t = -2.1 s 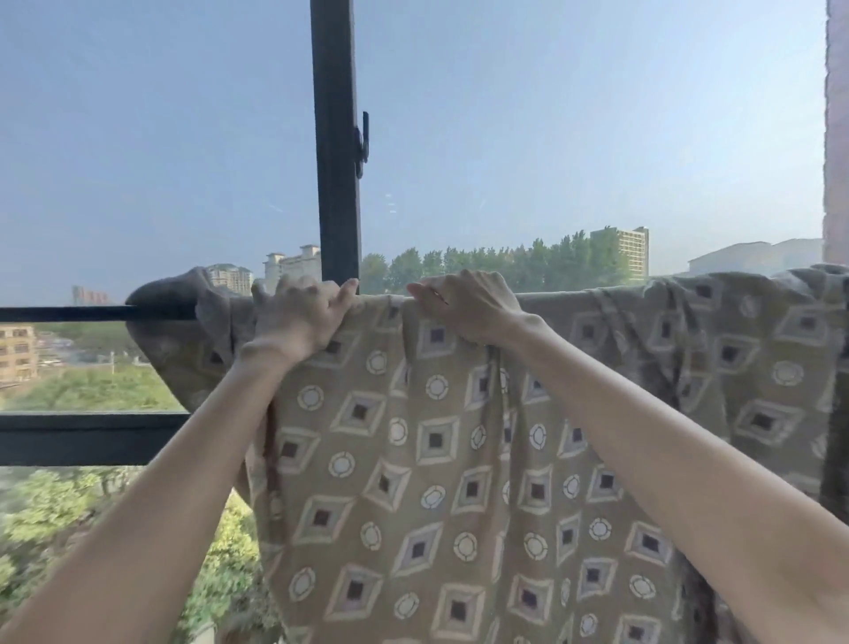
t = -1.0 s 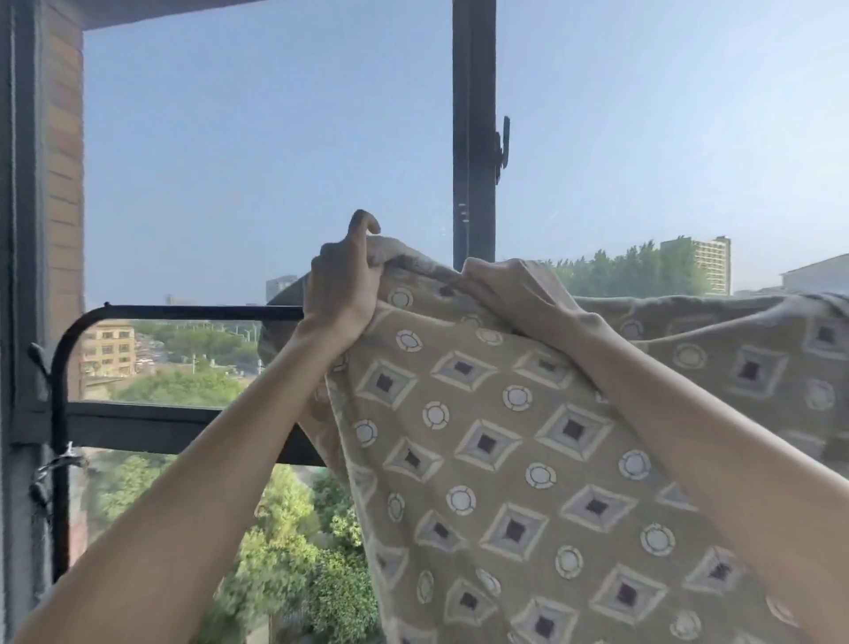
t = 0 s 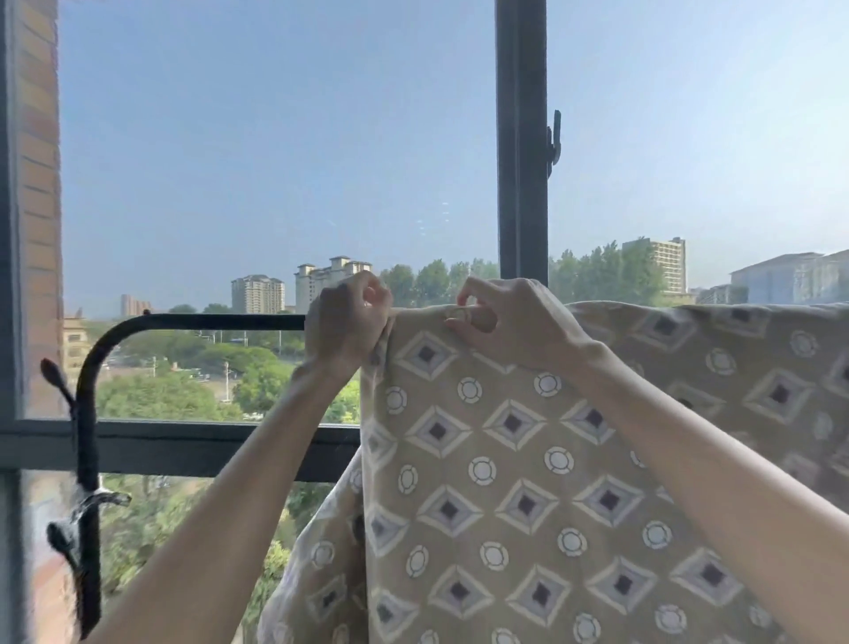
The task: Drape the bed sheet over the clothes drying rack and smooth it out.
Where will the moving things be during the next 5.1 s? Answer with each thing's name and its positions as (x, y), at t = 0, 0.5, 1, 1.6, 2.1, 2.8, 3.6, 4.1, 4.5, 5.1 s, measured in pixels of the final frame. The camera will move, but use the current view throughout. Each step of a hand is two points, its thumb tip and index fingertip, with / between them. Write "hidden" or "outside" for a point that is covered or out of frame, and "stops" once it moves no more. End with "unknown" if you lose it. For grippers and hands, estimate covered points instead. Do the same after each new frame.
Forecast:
patterned taupe bed sheet: (577, 478) (612, 512) (509, 453) (514, 520) (511, 558) (461, 581) (435, 500) (408, 530) (391, 589) outside
left hand: (381, 283)/(381, 288) (368, 379)/(365, 392) (351, 199)/(325, 203) (273, 348)/(283, 382) (257, 367)/(330, 398) (183, 300)/(238, 323) (187, 278)/(171, 310) (163, 257)/(184, 278) (89, 334)/(74, 328) (35, 485)/(36, 505)
right hand: (448, 319)/(461, 300) (446, 333)/(449, 302) (465, 211)/(476, 238) (420, 275)/(418, 278) (321, 302)/(372, 335) (298, 293)/(367, 334) (350, 288)/(354, 299) (190, 311)/(232, 310) (160, 324)/(222, 303) (144, 403)/(170, 284)

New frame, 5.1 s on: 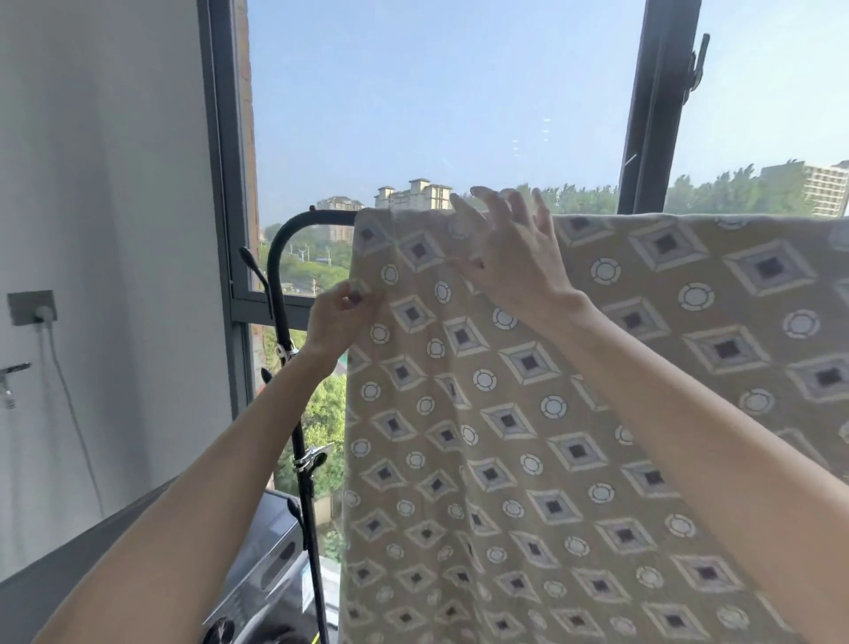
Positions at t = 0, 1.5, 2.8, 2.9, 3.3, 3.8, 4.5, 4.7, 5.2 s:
patterned taupe bed sheet: (584, 432) (530, 293) (533, 339) (538, 345) (555, 363) (572, 357) (554, 378) (562, 375) (625, 396)
left hand: (383, 291)/(375, 303) (387, 174)/(379, 187) (410, 194)/(405, 215) (411, 194)/(404, 216) (406, 190)/(391, 227) (368, 187)/(359, 218) (357, 180)/(359, 197) (435, 194)/(431, 226) (468, 203)/(462, 216)
right hand: (451, 249)/(460, 190) (475, 106)/(483, 135) (490, 225)/(510, 220) (499, 226)/(513, 225) (529, 193)/(539, 203) (508, 223)/(514, 234) (473, 205)/(482, 218) (473, 205)/(476, 211) (583, 226)/(584, 218)

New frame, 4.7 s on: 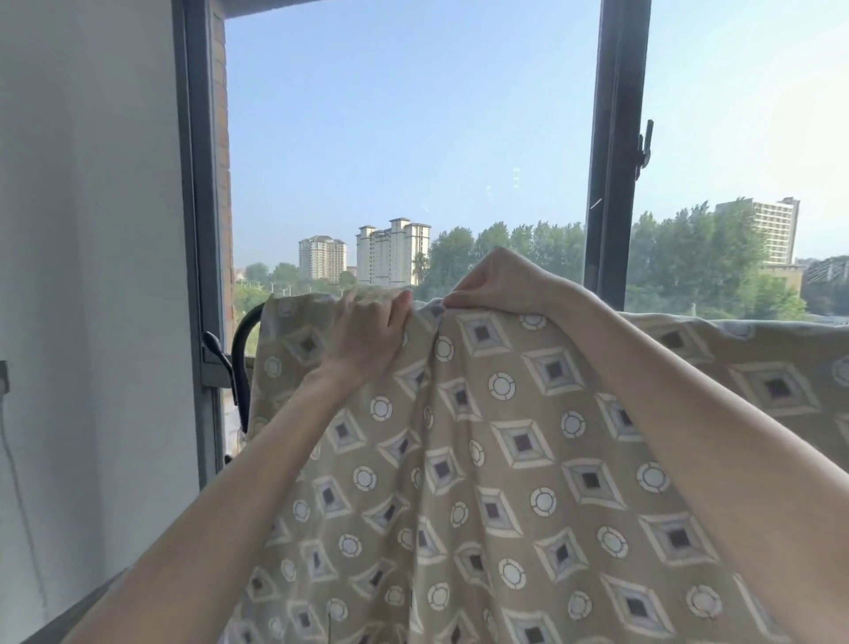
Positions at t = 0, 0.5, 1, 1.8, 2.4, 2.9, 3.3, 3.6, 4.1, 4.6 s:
patterned taupe bed sheet: (537, 471) (602, 491) (605, 443) (595, 441) (630, 484) (747, 558) outside outside outside outside
left hand: (404, 288)/(402, 314) (437, 292)/(433, 300) (464, 274)/(452, 300) (539, 280)/(520, 321) (637, 282)/(603, 300) outside/(801, 328) outside outside outside outside
right hand: (442, 299)/(445, 302) (549, 321)/(550, 309) (599, 208)/(603, 243) (570, 299)/(563, 301) (711, 241)/(713, 248) outside outside outside outside outside

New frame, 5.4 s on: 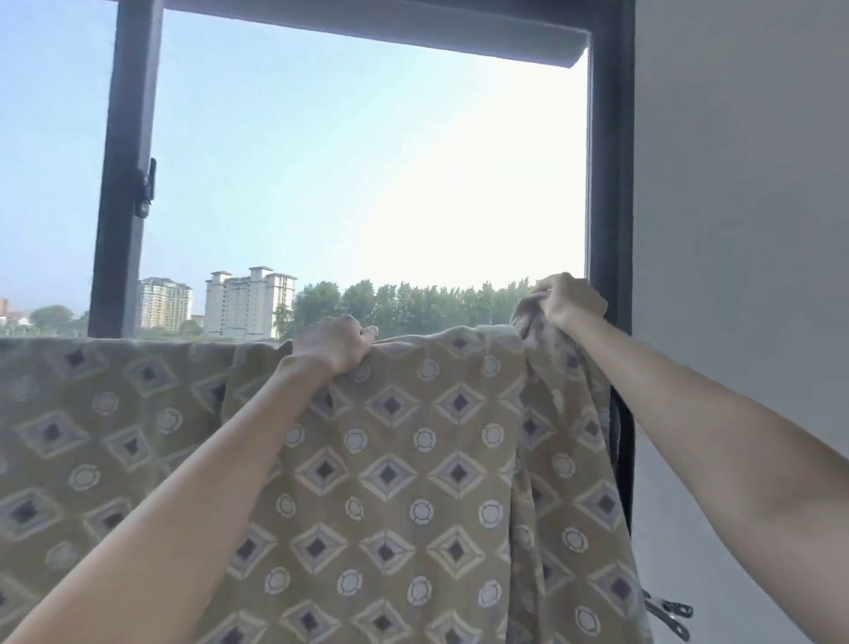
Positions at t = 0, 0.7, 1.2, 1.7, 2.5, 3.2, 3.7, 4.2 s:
patterned taupe bed sheet: (325, 491) (283, 532) (257, 550) (236, 548) (193, 577) (194, 562) (240, 547) (254, 551)
left hand: (373, 325)/(351, 354) (346, 357)/(354, 339) (302, 344)/(314, 352) (184, 325)/(189, 337) (192, 308)/(183, 325) (275, 339)/(243, 369) (350, 274)/(332, 302) (363, 311)/(364, 329)
right hand: (546, 297)/(537, 298) (456, 322)/(441, 324) (490, 360)/(491, 340) (506, 357)/(502, 369) (382, 362)/(404, 368) (429, 307)/(439, 336) (410, 336)/(401, 332) (396, 336)/(400, 349)

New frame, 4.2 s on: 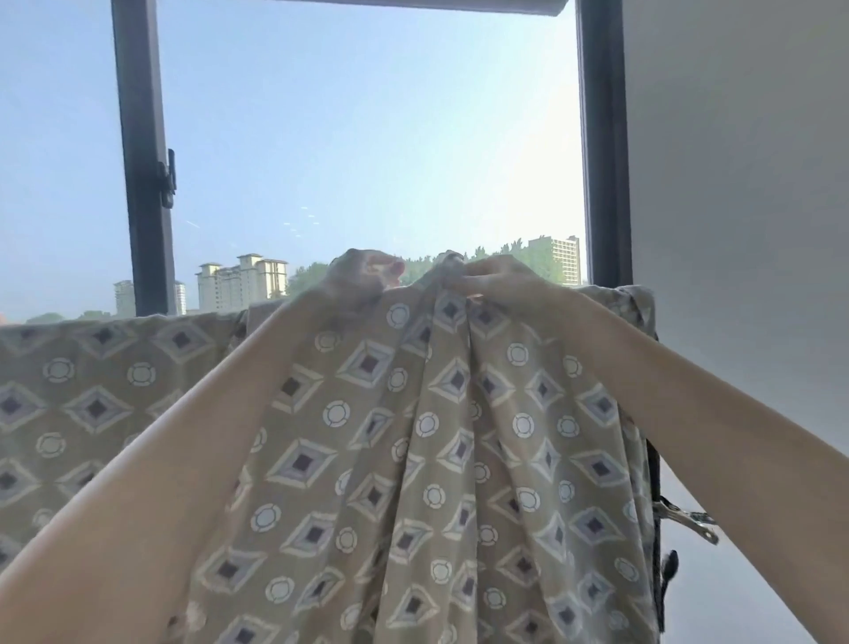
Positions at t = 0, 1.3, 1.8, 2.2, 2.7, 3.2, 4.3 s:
patterned taupe bed sheet: (345, 465) (358, 500) (364, 483) (367, 473) (363, 465) (377, 463) (403, 508)
left hand: (406, 265)/(405, 283) (425, 271)/(400, 323) (416, 272)/(402, 311) (428, 273)/(412, 283) (387, 272)/(380, 287) (438, 266)/(423, 289) (505, 315)/(523, 287)
right hand: (440, 282)/(440, 295) (486, 274)/(476, 295) (497, 246)/(494, 260) (510, 237)/(504, 249) (581, 282)/(576, 284) (592, 245)/(584, 248) (598, 374)/(585, 363)

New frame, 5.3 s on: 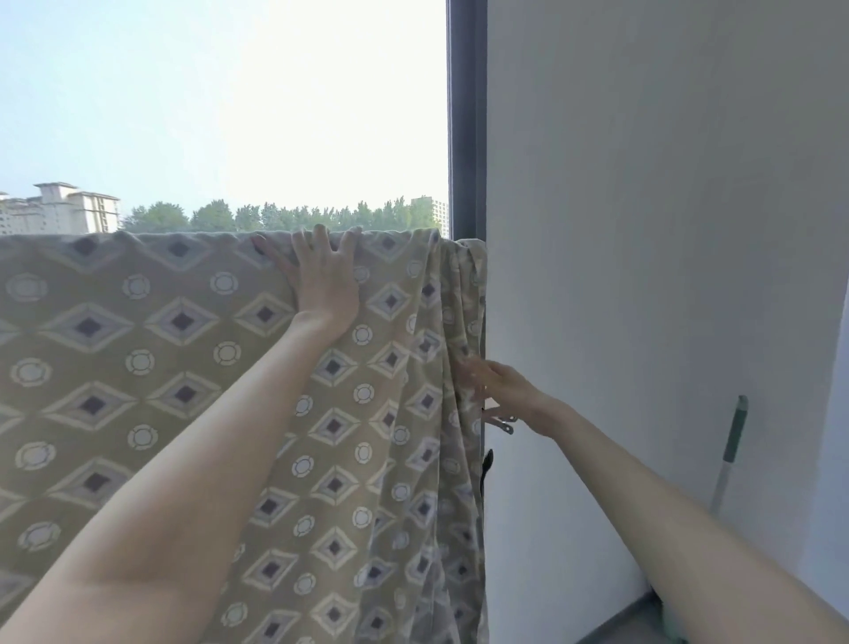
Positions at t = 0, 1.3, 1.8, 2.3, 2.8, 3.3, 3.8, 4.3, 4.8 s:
patterned taupe bed sheet: (299, 445) (306, 404) (248, 412) (152, 443) (64, 461) outside outside outside outside
left hand: (328, 269)/(349, 230) (363, 213)/(343, 251) (309, 231)/(304, 232) (229, 227)/(222, 242) (80, 223)/(88, 246) (40, 236)/(49, 232) outside outside outside
right hand: (465, 360)/(458, 377) (471, 175)/(469, 205) (403, 237)/(396, 233) (337, 230)/(336, 224) (228, 223)/(228, 233) (162, 233)/(147, 211) outside outside outside

